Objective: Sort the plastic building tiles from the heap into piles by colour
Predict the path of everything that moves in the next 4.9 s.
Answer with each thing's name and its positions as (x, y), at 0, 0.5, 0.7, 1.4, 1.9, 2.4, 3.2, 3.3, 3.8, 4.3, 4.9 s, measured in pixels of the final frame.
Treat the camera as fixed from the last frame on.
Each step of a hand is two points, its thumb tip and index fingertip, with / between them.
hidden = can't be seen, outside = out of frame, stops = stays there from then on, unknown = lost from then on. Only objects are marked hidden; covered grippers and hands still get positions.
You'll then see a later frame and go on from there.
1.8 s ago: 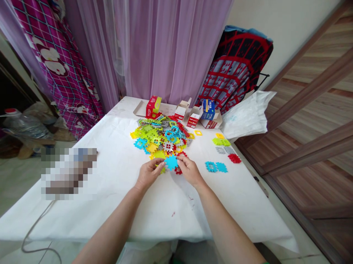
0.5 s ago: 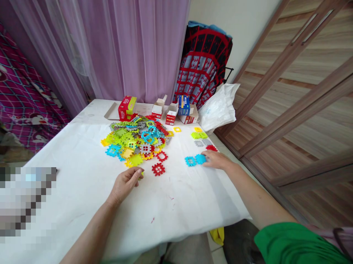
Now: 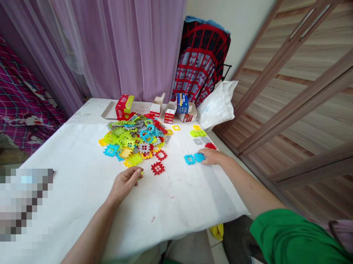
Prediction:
blue open-frame tile: (190, 159) (189, 160) (189, 159) (181, 161) stops
left hand: (142, 170)/(143, 172) (142, 170)/(143, 172) (142, 170)/(143, 172) (142, 170)/(143, 172) (139, 169)/(141, 171) (135, 173)/(137, 176) (129, 179)/(131, 174) (129, 180)/(133, 177) (129, 182)/(133, 174) (130, 172)/(135, 169) (128, 168)/(132, 166)
right hand: (203, 163)/(197, 156) (194, 165)/(187, 155) (191, 164)/(186, 157) (181, 167)/(175, 158) (179, 165)/(173, 162) (166, 177)/(160, 175) (165, 175)/(161, 174) (165, 175)/(161, 173) (165, 176)/(161, 174) (157, 160)/(154, 155) (147, 154)/(144, 142)

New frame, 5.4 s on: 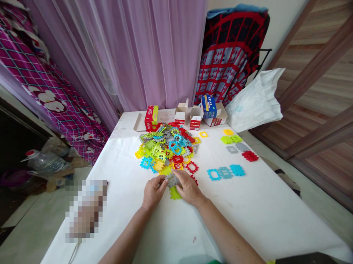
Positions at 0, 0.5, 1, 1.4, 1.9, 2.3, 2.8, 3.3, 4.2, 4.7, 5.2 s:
grey window tile: (172, 180) (171, 178) (171, 179) (214, 160) (234, 148) stops
red open-frame tile: (192, 167) (192, 167) (192, 167) (192, 167) (192, 167) (192, 167) (192, 167) (193, 167) (206, 161) stops
right hand: (180, 183)/(171, 169) (171, 184)/(170, 170) (174, 185)/(171, 172) (219, 166)/(215, 155) (240, 152)/(236, 145) (237, 151)/(233, 145) (225, 150)/(220, 148) (192, 170)/(194, 166) (208, 159)/(210, 156) (215, 163)/(204, 157) (206, 163)/(207, 155)

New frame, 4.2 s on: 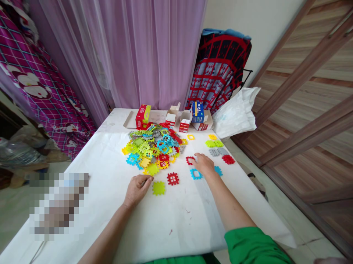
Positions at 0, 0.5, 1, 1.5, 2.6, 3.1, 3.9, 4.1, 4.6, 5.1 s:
red open-frame tile: (190, 161) (192, 161) (190, 159) (228, 156) (228, 158) (228, 158) (228, 158) (228, 158) hidden hidden
red window tile: (173, 179) (173, 179) (173, 179) (173, 179) (173, 179) (173, 170) (181, 167) (185, 165) (229, 156) (230, 157)
right hand: (192, 159)/(194, 157) (198, 163)/(189, 157) (190, 163)/(192, 156) (225, 157)/(232, 150) (191, 168)/(188, 166) (178, 174)/(175, 170) (184, 171)/(179, 162) (185, 170)/(185, 161) (224, 157)/(233, 151) (227, 158)/(235, 152)

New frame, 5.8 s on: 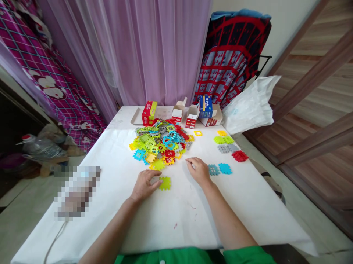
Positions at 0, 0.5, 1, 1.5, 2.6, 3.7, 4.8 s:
solid lime-green tile: (165, 183) (168, 169) (173, 175) (178, 170) (185, 162) (225, 138) (227, 140)
left hand: (162, 180)/(162, 175) (168, 173)/(167, 169) (161, 180)/(164, 179) (159, 180)/(162, 179) (160, 177)/(162, 177) (160, 177)/(161, 176) (159, 171)/(162, 171)
right hand: (189, 162)/(186, 161) (188, 164)/(184, 163) (174, 183)/(174, 172) (181, 175)/(177, 165) (181, 165)/(187, 161) (226, 142)/(225, 135) (196, 147)/(191, 144)

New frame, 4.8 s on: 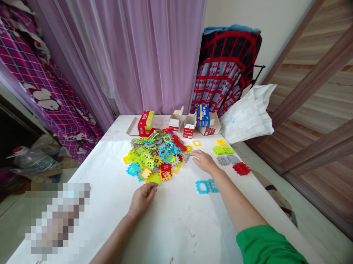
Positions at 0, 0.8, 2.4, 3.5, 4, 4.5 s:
heap of multicoloured tiles: (156, 155) (155, 160) (155, 173) (156, 177) (157, 170) (157, 166)
left hand: (154, 189)/(157, 187) (126, 161)/(125, 157) (134, 158)/(133, 153) (134, 158)/(134, 154) (154, 203)/(147, 177) (141, 178)/(139, 169)
right hand: (194, 159)/(189, 156) (158, 134)/(159, 132) (161, 144)/(166, 146) (166, 152)/(160, 153) (165, 179)/(167, 167) (171, 172)/(168, 167)

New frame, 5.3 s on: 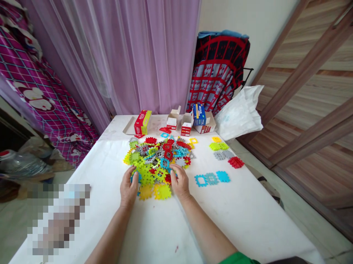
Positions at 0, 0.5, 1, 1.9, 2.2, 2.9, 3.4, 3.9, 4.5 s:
solid grey tile: (180, 162) (180, 162) (180, 162) (180, 162) (180, 162) (180, 162) (181, 163) (221, 152) (229, 151)
right hand: (173, 171)/(168, 167) (193, 166)/(190, 162) (188, 167)/(184, 163) (185, 167)/(184, 161) (183, 168)/(183, 162) (181, 167)/(181, 162) (183, 168)/(183, 163) (221, 155)/(223, 152) (232, 154)/(233, 151)

